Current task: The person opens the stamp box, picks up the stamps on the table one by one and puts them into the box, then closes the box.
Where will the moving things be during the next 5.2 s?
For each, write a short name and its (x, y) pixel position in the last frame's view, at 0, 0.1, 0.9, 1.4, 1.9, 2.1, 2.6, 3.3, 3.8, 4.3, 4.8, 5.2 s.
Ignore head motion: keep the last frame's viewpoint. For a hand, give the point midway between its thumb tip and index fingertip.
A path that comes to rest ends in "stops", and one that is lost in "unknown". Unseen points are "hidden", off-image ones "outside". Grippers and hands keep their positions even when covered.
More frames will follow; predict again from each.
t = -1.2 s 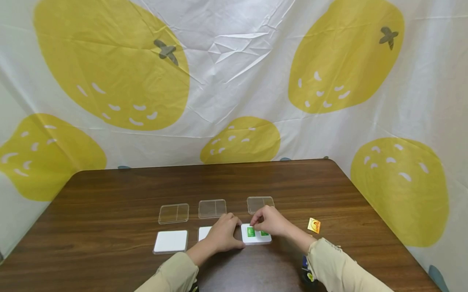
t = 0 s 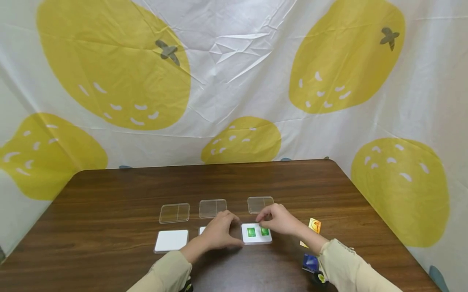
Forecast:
yellow-orange stamp: (315, 225) (315, 225) (315, 225) (315, 225) (314, 226) (314, 226) (316, 227) (308, 221) (278, 223) (245, 226) (226, 232) (221, 233)
left hand: (243, 228) (239, 227) (208, 233) stops
right hand: (260, 219) (262, 219) (286, 214) (312, 214) (313, 220) (313, 220) (316, 218) (311, 211) (282, 212) (251, 214) (232, 220) (227, 221)

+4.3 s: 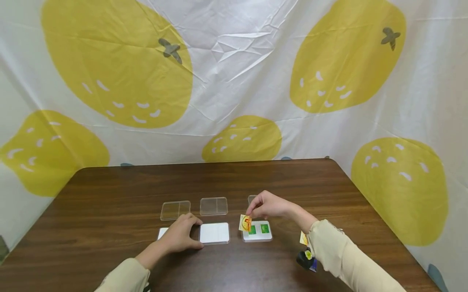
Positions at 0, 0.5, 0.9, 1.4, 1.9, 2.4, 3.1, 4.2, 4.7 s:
yellow-orange stamp: (246, 223) (226, 230) (222, 231) stops
right hand: (251, 212) (233, 218) (228, 219) (227, 220) (232, 214) (260, 209) (299, 224) (307, 234) (307, 235)

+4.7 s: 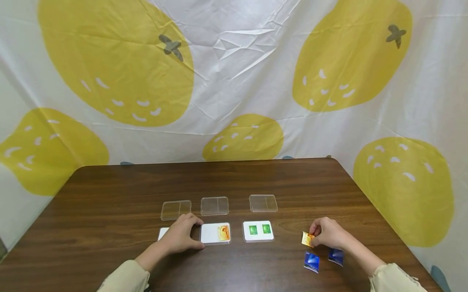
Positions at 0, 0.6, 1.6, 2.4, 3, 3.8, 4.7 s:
right hand: (309, 235) (310, 236) (308, 229) (306, 232) (306, 229) (302, 228) (302, 227)

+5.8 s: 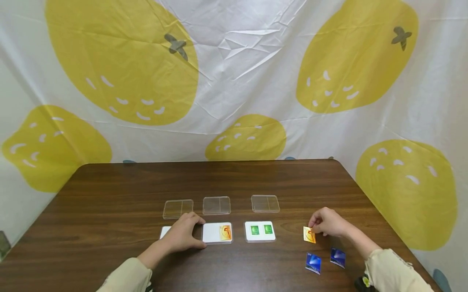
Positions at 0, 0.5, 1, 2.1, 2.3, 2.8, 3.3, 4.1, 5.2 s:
yellow-orange stamp: (309, 234) (311, 237) (300, 230) (240, 223) (230, 226) (216, 230) (212, 231) stops
left hand: (210, 230) (210, 230) (210, 230) (210, 230) (210, 230) (210, 230) (210, 230) (210, 230) (172, 233)
right hand: (308, 226) (311, 225) (300, 219) (245, 213) (235, 215) (222, 218) (218, 220) (219, 218) (272, 220)

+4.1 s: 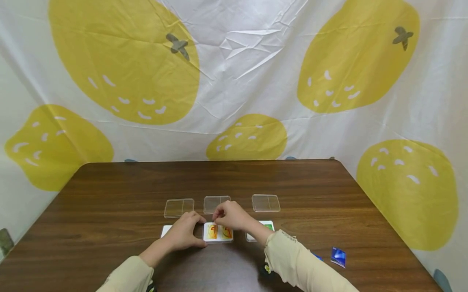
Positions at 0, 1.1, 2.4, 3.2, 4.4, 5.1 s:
blue stamp: (318, 257) (318, 257) (313, 262) (309, 257) (243, 223) (197, 226)
left hand: (211, 229) (173, 232) stops
right hand: (220, 217) (272, 220) (313, 256) (308, 243) (250, 212) (207, 214)

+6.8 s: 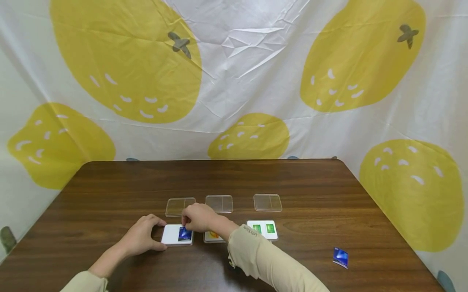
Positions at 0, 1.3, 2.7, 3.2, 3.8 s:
right hand: (192, 221) (282, 217) (336, 249) (338, 249) (341, 245)

